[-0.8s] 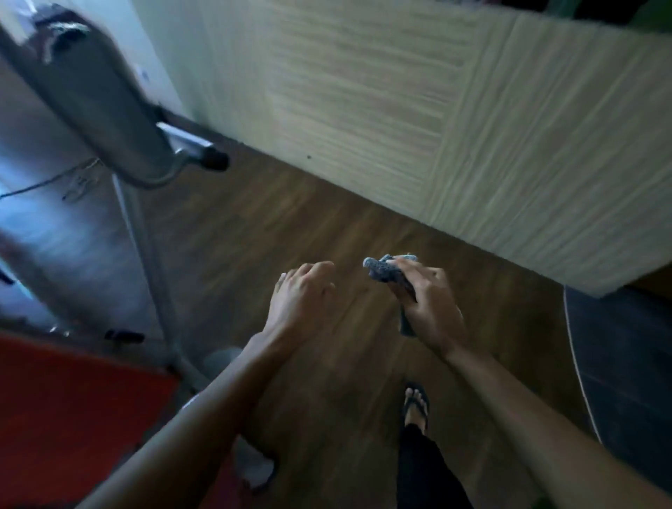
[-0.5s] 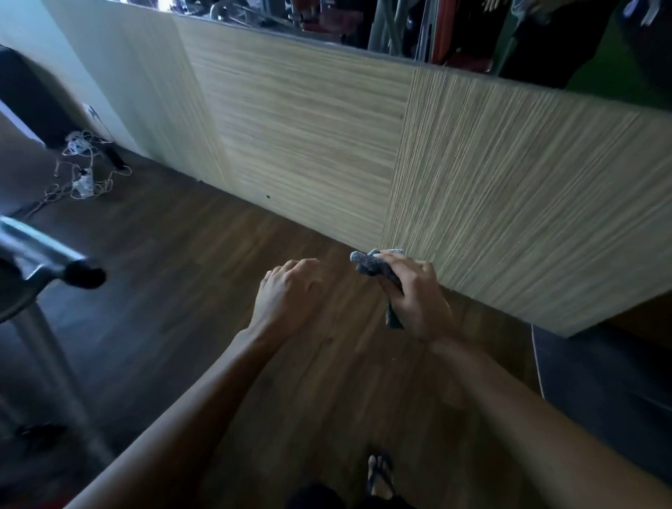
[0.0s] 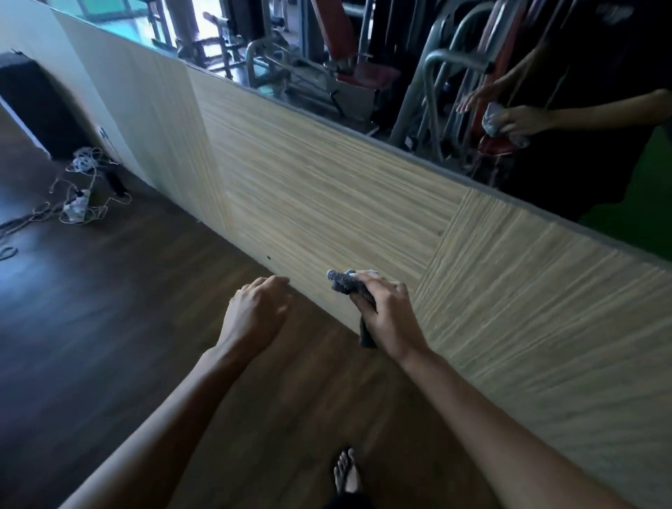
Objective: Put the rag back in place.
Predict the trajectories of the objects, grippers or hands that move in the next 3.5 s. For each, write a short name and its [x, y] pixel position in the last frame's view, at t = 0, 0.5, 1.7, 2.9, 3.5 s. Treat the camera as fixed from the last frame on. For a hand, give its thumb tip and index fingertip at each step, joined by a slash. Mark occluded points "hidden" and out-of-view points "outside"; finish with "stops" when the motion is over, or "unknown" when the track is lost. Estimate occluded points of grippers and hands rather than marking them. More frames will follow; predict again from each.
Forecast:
gray rag: [352, 285] [224, 154] outside outside [4, 53]
left hand: [288, 299]/[289, 280] [179, 167]/[176, 161] outside outside outside
right hand: [350, 292]/[350, 276] [224, 159]/[219, 152] outside outside [1, 53]/[8, 53]

